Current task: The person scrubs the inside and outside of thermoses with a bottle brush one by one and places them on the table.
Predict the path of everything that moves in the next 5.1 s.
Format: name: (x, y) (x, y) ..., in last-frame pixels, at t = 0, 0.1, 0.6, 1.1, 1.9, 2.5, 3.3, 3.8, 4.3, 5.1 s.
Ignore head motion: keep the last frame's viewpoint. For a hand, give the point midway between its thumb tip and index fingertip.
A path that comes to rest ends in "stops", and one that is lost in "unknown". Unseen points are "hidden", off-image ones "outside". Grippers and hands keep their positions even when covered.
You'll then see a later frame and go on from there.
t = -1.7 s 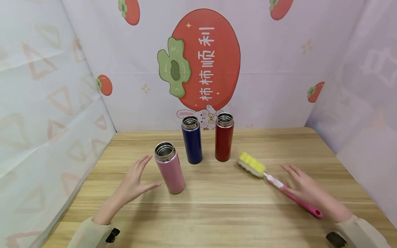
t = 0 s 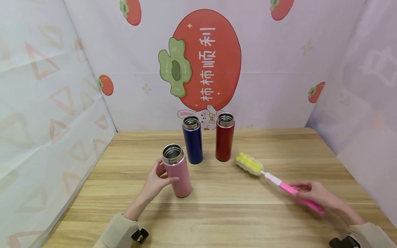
pink thermos: (177, 172) (180, 172) (191, 173) (204, 175) (215, 175) (214, 175) (214, 175) (214, 175) (214, 176) hidden
sponge bottle brush with pink handle: (278, 182) (278, 180) (278, 169) (274, 161) (268, 150) (278, 131) (266, 118) (257, 108) (237, 97) hidden
left hand: (173, 169) (176, 170) (187, 171) (201, 171) (212, 170) stops
right hand: (294, 192) (293, 191) (304, 176) unknown

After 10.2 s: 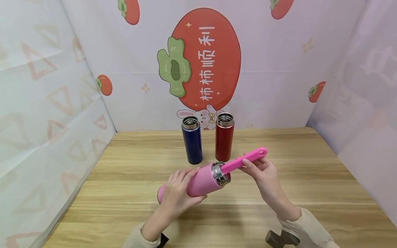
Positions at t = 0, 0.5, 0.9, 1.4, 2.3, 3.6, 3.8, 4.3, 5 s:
sponge bottle brush with pink handle: (223, 169) (235, 164) (251, 158) (252, 156) (228, 169) (240, 162) (244, 159) (252, 157) (242, 160)
right hand: (248, 161) (266, 150) (285, 144) (288, 142) (254, 160) (272, 146) (277, 144) (287, 142) (273, 146)

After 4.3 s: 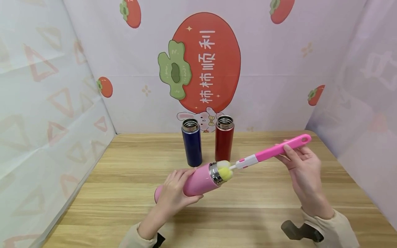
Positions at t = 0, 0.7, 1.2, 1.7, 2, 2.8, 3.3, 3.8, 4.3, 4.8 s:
pink thermos: (189, 185) (189, 184) (196, 182) (195, 184) (193, 185) (188, 187) (186, 187) (185, 187) (178, 188) (177, 188)
sponge bottle brush with pink handle: (252, 159) (241, 162) (226, 168) (225, 170) (228, 169) (233, 166) (241, 160) (249, 157) (269, 148) (271, 143)
left hand: (199, 184) (201, 182) (206, 181) (205, 183) (203, 184) (198, 187) (195, 187) (195, 188) (188, 187) (187, 187)
right hand: (286, 144) (273, 148) (251, 161) (251, 161) (256, 155) (265, 148) (274, 141) (283, 137) (306, 130) (309, 126)

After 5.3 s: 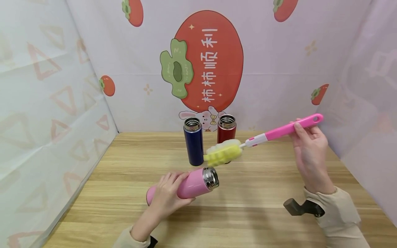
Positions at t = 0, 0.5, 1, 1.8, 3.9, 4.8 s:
pink thermos: (182, 188) (184, 187) (185, 186) (183, 184) (195, 185) (196, 181)
sponge bottle brush with pink handle: (262, 138) (259, 138) (260, 144) (266, 156) (260, 138) (244, 159)
left hand: (192, 188) (194, 186) (195, 185) (191, 184) (186, 165) (183, 160)
right hand: (299, 121) (297, 121) (298, 126) (299, 133) (296, 120) (272, 135)

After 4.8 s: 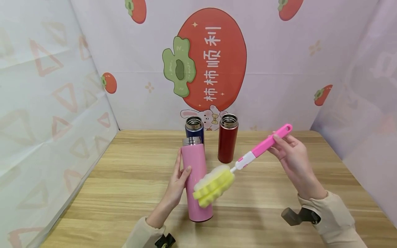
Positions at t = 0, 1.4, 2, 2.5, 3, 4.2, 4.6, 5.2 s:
pink thermos: (197, 180) (196, 188) (196, 189) (197, 186) (197, 184) (197, 183) (197, 185) (194, 188)
sponge bottle brush with pink handle: (246, 159) (250, 141) (257, 133) (262, 133) (257, 138) (248, 153) (252, 145) (259, 134)
left hand: (185, 159) (186, 164) (192, 169) (190, 168) (187, 165) (187, 164) (188, 166) (189, 168)
right hand: (275, 135) (283, 122) (292, 116) (300, 116) (292, 119) (277, 128) unknown

